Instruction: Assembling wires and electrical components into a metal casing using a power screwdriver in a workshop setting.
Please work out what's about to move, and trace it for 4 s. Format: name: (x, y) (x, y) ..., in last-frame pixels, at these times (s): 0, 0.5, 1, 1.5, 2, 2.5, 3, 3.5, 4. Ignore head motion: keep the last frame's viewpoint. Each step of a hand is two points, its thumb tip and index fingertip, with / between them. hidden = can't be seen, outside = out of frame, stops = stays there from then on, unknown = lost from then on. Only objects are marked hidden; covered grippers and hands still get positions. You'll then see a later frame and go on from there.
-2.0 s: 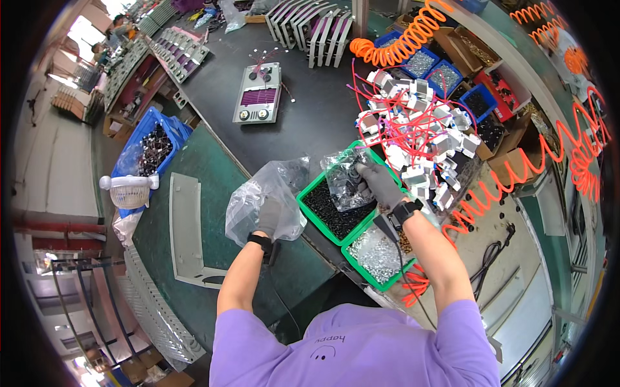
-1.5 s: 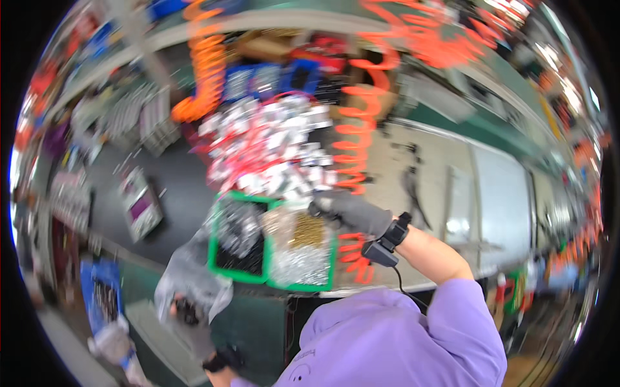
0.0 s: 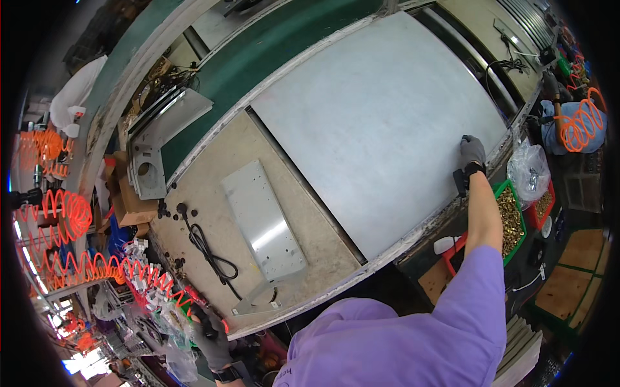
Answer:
black cable gland: hidden (291, 311) (400, 204) (444, 146) (454, 140) stops
black cable gland: (209, 331) (279, 335) (224, 323) (267, 310) hidden hidden hidden hidden hidden
L-shaped grey metal casing panel: (266, 233) (266, 233) (266, 233) (266, 233) (277, 231) (279, 225) (276, 225) stops
left hand: (195, 318)/(199, 309) (278, 311)/(295, 298) (214, 339)/(225, 321) (267, 313)/(267, 306) (289, 288)/(289, 283) (300, 287)/(302, 282) (293, 287)/(293, 279) (287, 285)/(290, 276) (288, 284)/(289, 276)
right hand: (462, 138)/(465, 137) (297, 321)/(273, 300) (456, 139)/(463, 139) (435, 126)/(433, 128) (267, 263)/(265, 262) (285, 271)/(284, 272) (284, 269)/(278, 270) (284, 272)/(280, 273) (279, 276)/(278, 275)

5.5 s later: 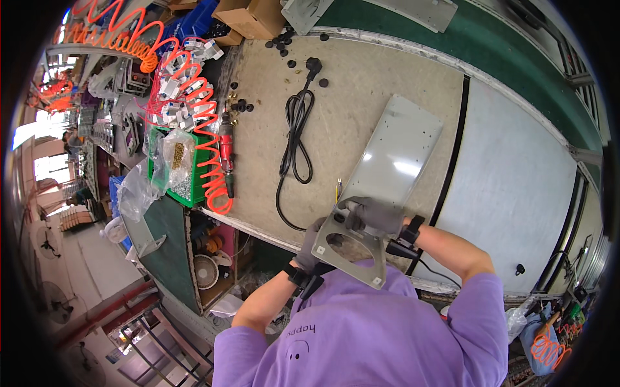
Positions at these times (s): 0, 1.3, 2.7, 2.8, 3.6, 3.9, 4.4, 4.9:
L-shaped grey metal casing panel: (387, 174) (389, 171) (388, 173) (389, 174) (388, 172) (389, 172) (390, 170) (350, 165)
left hand: (337, 231)/(340, 219) (326, 218)/(338, 216) (344, 245)/(343, 226) (348, 247)/(348, 227) (329, 225)/(341, 223) (343, 228)/(346, 226) (348, 236)/(352, 230) (300, 194)/(307, 191)
right hand: (347, 208)/(342, 208) (342, 219)/(336, 211) (345, 220)/(332, 211) (346, 221)/(332, 211) (349, 222)/(333, 213) (345, 221)/(331, 211) (343, 224)/(340, 216) (382, 304)/(382, 286)

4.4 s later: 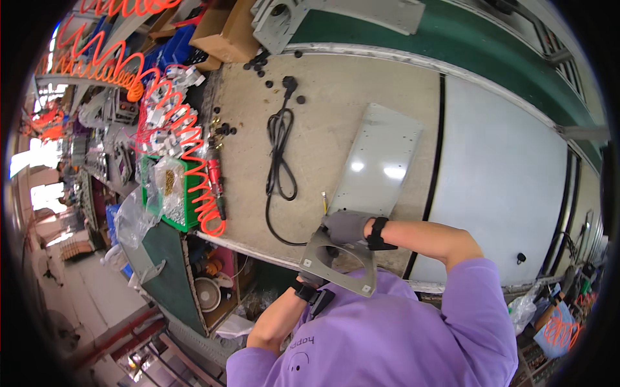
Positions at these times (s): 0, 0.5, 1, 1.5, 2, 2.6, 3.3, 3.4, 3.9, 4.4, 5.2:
L-shaped grey metal casing panel: (373, 178) (335, 180) (333, 168) (341, 169) (333, 182) (349, 177) (349, 177) (349, 177) (349, 177) (332, 188) (352, 197)
small white glue bottle: hidden (453, 309) (453, 309) (453, 303) (452, 296) (336, 210) (312, 214) (310, 213) (320, 217) (408, 262) (446, 340)
left hand: (339, 248)/(342, 241) (289, 211)/(296, 207) (278, 190)/(286, 188) (274, 214)/(276, 214) (274, 229)/(275, 225) (240, 245)/(245, 242) (250, 257)/(255, 254) (249, 256)/(254, 253) (255, 244)/(260, 241) (261, 225)/(255, 202) (265, 215)/(267, 197)
right hand: (333, 236)/(330, 228) (378, 310)/(376, 292) (427, 325)/(435, 321) (449, 288)/(458, 305) (443, 291)/(444, 292) (345, 215)/(339, 197) (324, 218)/(317, 206) (323, 217)/(315, 205) (336, 215)/(328, 204) (404, 257)/(410, 246) (442, 330)/(445, 330)

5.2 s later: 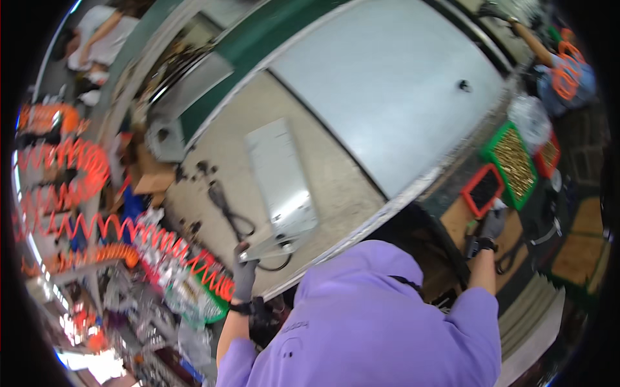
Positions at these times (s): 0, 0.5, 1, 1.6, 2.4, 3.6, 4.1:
black power cord with plug: (228, 211) (228, 211) (229, 218) (222, 221) (236, 240) (235, 234) (235, 233)
left hand: (254, 258)/(246, 245) (235, 232)/(238, 230) (297, 265)/(293, 260) (267, 258)/(261, 261) (290, 254)/(296, 255) (290, 243)/(297, 243) (283, 242)/(288, 243)
right hand: (489, 205)/(494, 202) (453, 225)/(458, 215) (292, 251)/(302, 248) (289, 273)/(283, 270) (296, 266)/(293, 264) (295, 256)/(290, 255) (291, 251)/(287, 251)

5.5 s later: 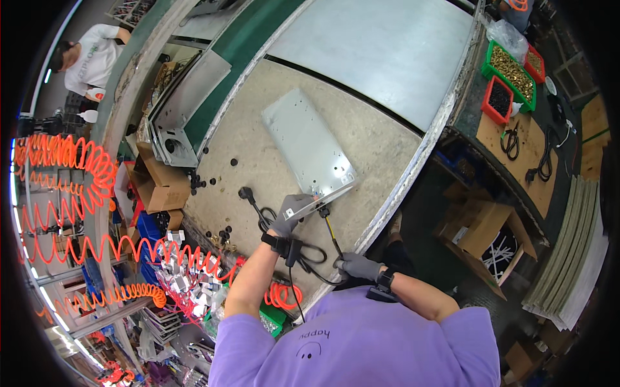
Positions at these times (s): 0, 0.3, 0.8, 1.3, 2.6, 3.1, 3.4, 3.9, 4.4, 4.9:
L-shaped grey metal casing panel: (310, 148) (306, 148) (306, 148) (306, 148) (306, 148) (306, 148) (306, 148) (307, 148) (312, 146) (296, 152)
black power cord with plug: (298, 252) (304, 257) (292, 255) (271, 239) (285, 236) (285, 236) (285, 236) (285, 236) (262, 235) (279, 236)
left hand: (316, 201)/(318, 204) (298, 186)/(295, 190) (260, 173)/(264, 177) (221, 175)/(226, 183) (274, 326)/(276, 324) (265, 283)/(269, 276) (202, 247)/(206, 236) (286, 209)/(289, 208) (314, 208)/(314, 208) (273, 164)/(278, 162)
right hand: (337, 261)/(335, 265) (331, 236)/(327, 243) (322, 245)/(322, 248) (321, 245)/(322, 249) (460, 363)/(465, 358) (558, 194)/(560, 183) (574, 127)/(570, 117) (364, 238)/(359, 223) (329, 225)/(334, 221) (311, 200)/(302, 189)

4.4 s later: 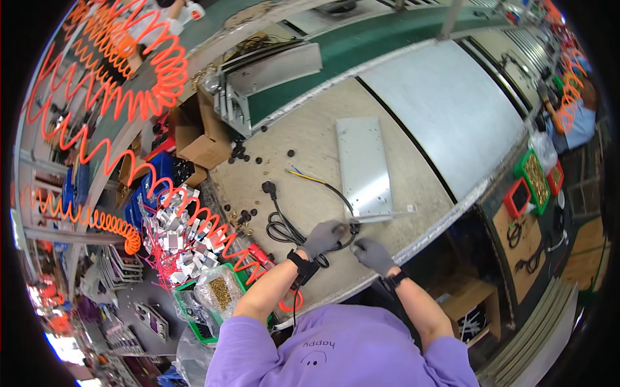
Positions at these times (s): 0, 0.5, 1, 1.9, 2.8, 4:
L-shaped grey metal casing panel: (365, 174) (355, 172) (358, 185) stops
black power cord with plug: (289, 232) (302, 239) (287, 238) (295, 236) (294, 240) (307, 245)
left hand: (343, 228)/(341, 228) (323, 173)/(327, 173) (344, 192)/(345, 195) (337, 208)/(343, 198) (346, 205)/(348, 207) (247, 244)/(245, 236)
right hand: (353, 247)/(356, 245) (376, 217)/(375, 205) (375, 225)/(370, 212) (367, 176)/(364, 194) (374, 199)/(368, 195) (498, 255)/(499, 250)

